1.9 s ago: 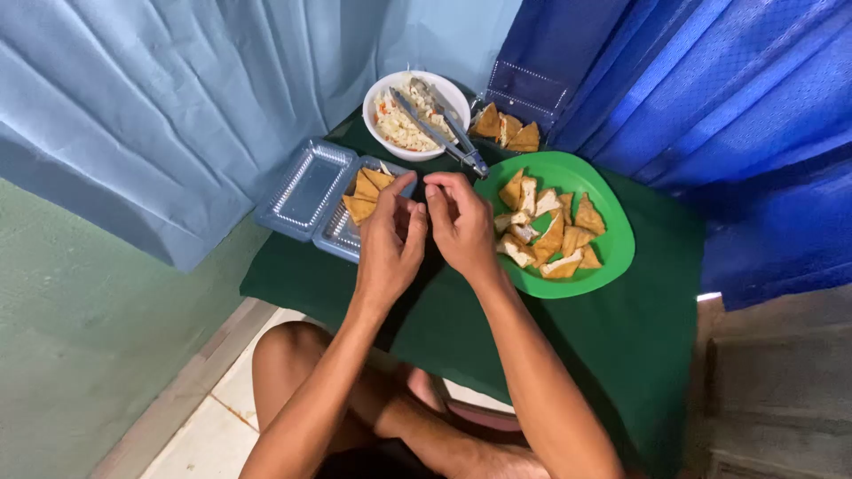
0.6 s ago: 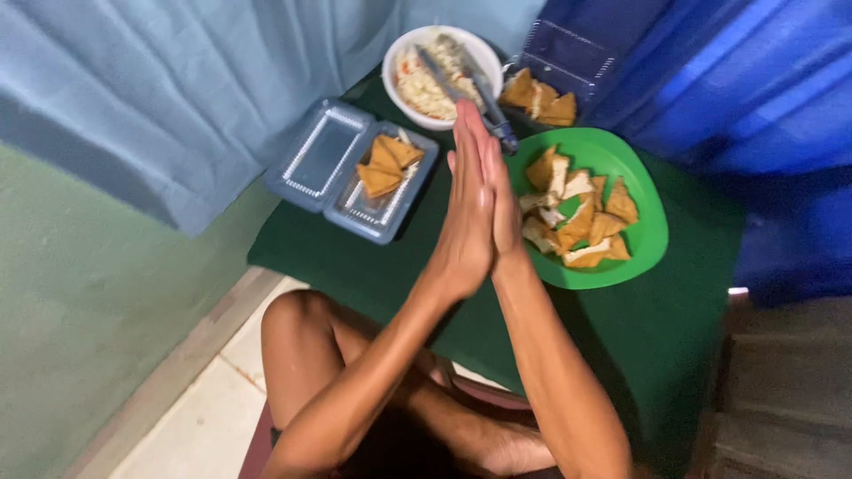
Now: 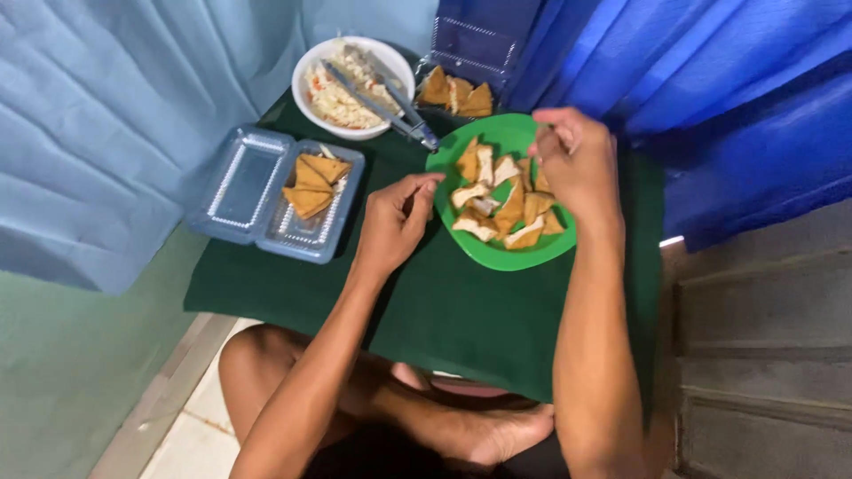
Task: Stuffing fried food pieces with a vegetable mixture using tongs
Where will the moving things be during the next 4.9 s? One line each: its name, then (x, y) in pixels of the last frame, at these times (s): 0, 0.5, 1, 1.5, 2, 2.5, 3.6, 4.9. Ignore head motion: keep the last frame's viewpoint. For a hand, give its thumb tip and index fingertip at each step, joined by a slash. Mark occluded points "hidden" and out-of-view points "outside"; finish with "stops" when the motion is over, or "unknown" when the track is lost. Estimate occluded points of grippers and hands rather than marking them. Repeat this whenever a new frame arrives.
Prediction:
fried tofu triangle: hidden hidden hidden hidden hidden (516, 202) (446, 176) (408, 183)
left hand: (433, 189)/(446, 181) (422, 191)/(429, 180) (418, 193)/(428, 180) (433, 202)/(425, 199) (425, 194)/(418, 193) (431, 195)/(421, 189) (447, 195)/(441, 157) (403, 187)/(405, 166)
right hand: (541, 132)/(532, 118) (467, 196)/(468, 182) (480, 192)/(483, 179) (504, 194)/(502, 189) (488, 233)/(487, 235) (511, 228)/(517, 222) (457, 179)/(461, 162) (423, 186)/(422, 177)

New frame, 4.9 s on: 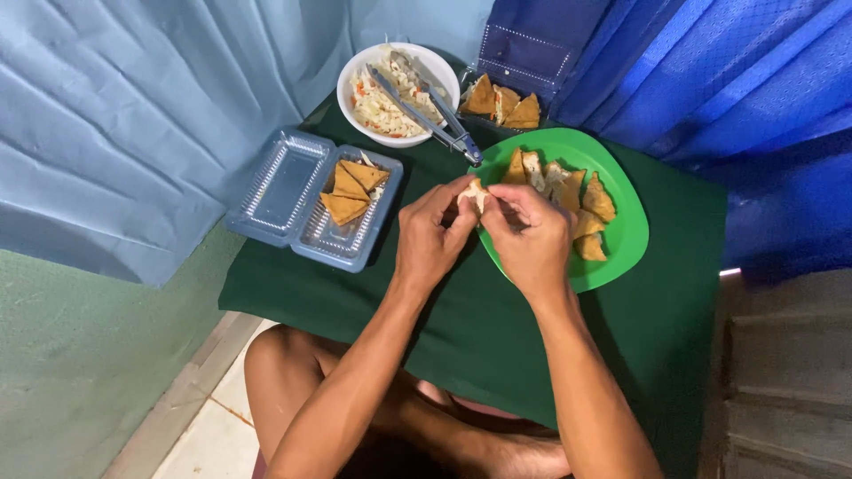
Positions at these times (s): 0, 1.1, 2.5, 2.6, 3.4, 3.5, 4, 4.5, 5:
left hand: (469, 199)/(475, 177) (487, 206)/(491, 186) (475, 214)/(476, 196) (474, 214)/(475, 197) (477, 208)/(475, 195) (471, 204)/(474, 194) (477, 214)/(480, 185) stops

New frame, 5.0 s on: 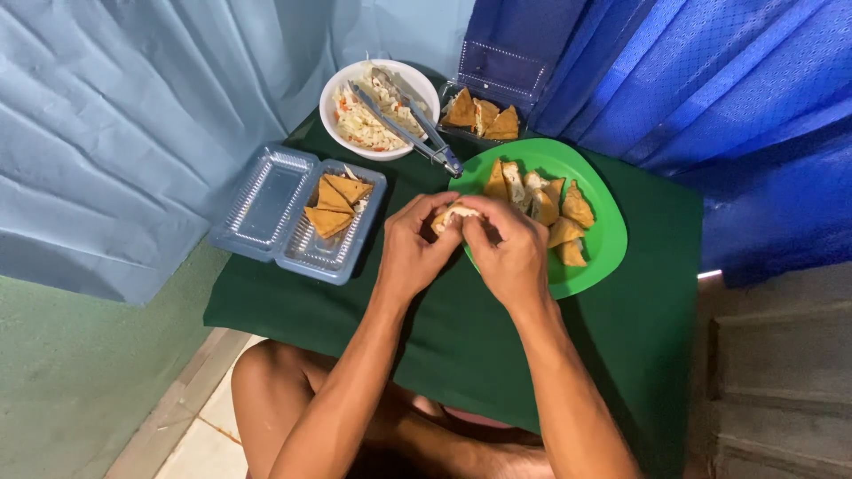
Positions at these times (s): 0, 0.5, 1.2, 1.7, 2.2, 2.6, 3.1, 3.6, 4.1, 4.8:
metal tongs: (407, 121) (407, 121) (407, 121) (407, 121) (407, 121) (407, 121) (407, 121) (407, 121) (342, 94) (355, 37)
fried tofu triangle: (455, 216) (451, 212) (446, 209) (453, 212) (453, 217) (461, 206) (556, 172) (458, 118) (251, 83) (260, 56)
left hand: (457, 219)/(460, 197) (450, 218)/(454, 198) (442, 213)/(447, 193) (448, 214)/(451, 193) (447, 215)/(449, 204) (460, 205)/(455, 192) (554, 212)/(560, 130) (473, 144)/(452, 94) (274, 89)/(209, 70) (280, 61)/(233, 39)
right hand: (470, 214)/(459, 198) (462, 212)/(461, 201) (455, 216)/(456, 202) (459, 213)/(454, 202) (456, 215)/(455, 204) (467, 202)/(463, 196) (566, 168)/(576, 162) (480, 120)/(493, 105) (387, 148)/(398, 126) (401, 42)/(421, 31)

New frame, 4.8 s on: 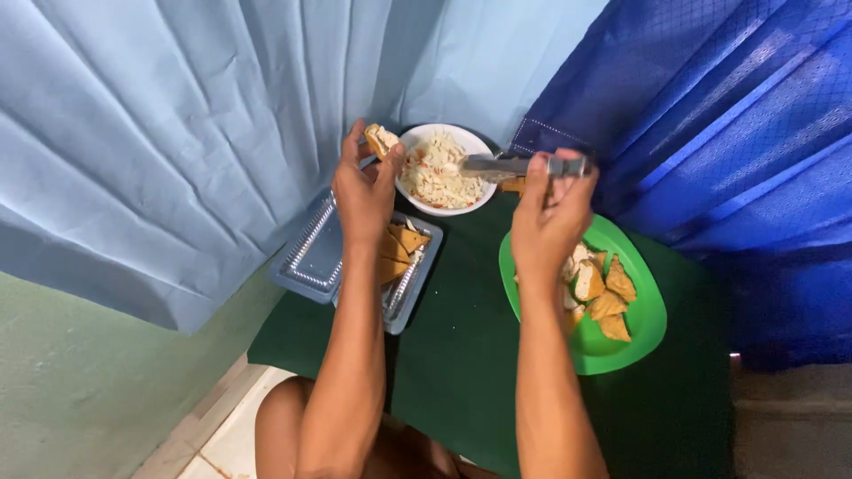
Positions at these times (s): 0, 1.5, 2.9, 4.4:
metal tongs: (522, 166) (524, 150) (527, 177) (532, 183)
fried tofu triangle: (382, 141) (386, 150) (399, 155) (400, 157)
left hand: (402, 149)/(359, 122) (409, 166)/(364, 130) (415, 179)/(382, 132) (416, 180)/(384, 132)
right hand: (532, 158)/(551, 152) (549, 147)/(565, 140) (560, 190)/(575, 184) (570, 191)/(577, 192)

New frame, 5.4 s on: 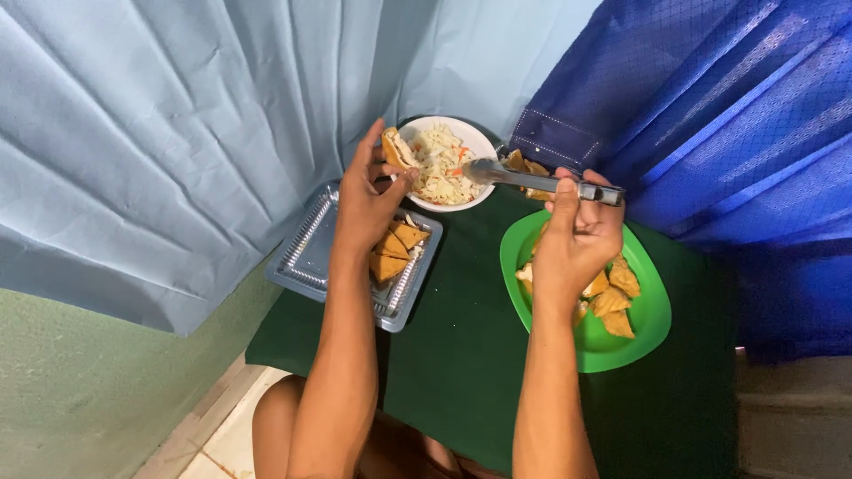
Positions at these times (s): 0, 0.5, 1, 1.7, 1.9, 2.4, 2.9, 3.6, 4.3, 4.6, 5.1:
metal tongs: (542, 182) (529, 172) (523, 174) (519, 176) (511, 177) (540, 180) (536, 182) (510, 184) (536, 180) (519, 183) (531, 179)
fried tofu triangle: (398, 150) (402, 153) (411, 156) (417, 159) (419, 161) (407, 153) (407, 155) (418, 166) (407, 154) (404, 152) (416, 158)
left hand: (416, 173)/(380, 125) (420, 178)/(388, 126) (426, 180)/(406, 130) (436, 185)/(412, 130) (436, 188)/(413, 129) (425, 179)/(395, 123) (425, 181)/(394, 124) (434, 192)/(419, 130) (423, 182)/(391, 125) (420, 178)/(386, 127) (429, 189)/(401, 130)
right hand: (568, 181)/(588, 175) (575, 184)/(587, 178) (571, 184)/(583, 177) (562, 186)/(578, 178) (546, 186)/(565, 175) (563, 183)/(586, 176) (567, 184)/(587, 180) (536, 188)/(561, 177) (568, 184)/(594, 179) (535, 184)/(559, 177) (579, 189)/(595, 184)

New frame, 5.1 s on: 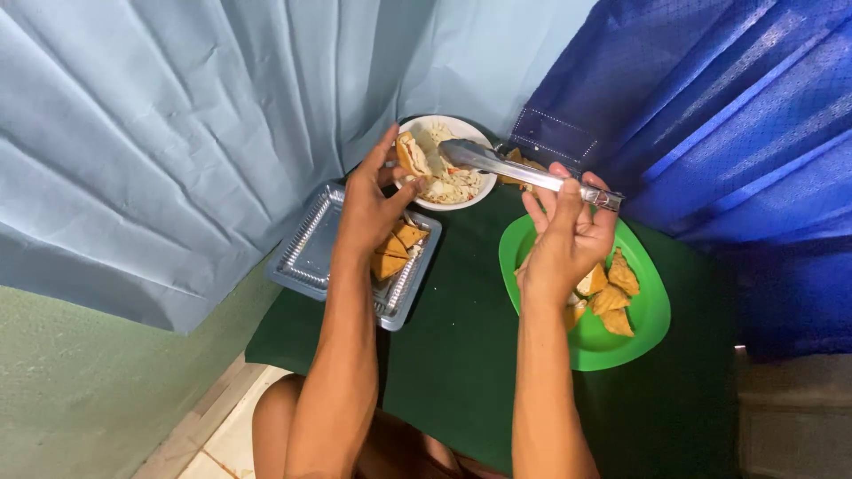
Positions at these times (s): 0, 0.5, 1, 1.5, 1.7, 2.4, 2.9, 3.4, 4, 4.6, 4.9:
metal tongs: (528, 174) (511, 179) (502, 182) (528, 179) (525, 180) (542, 173) (509, 178) stops
right hand: (576, 185)/(592, 179) (551, 186)/(574, 176) (523, 186)/(548, 177) (553, 180)/(576, 176) (548, 179)/(570, 176) (590, 184)/(607, 181) (542, 185)/(565, 178) (556, 185)/(578, 179) (543, 186)/(565, 176) (543, 188)/(568, 178) (554, 189)/(578, 178)

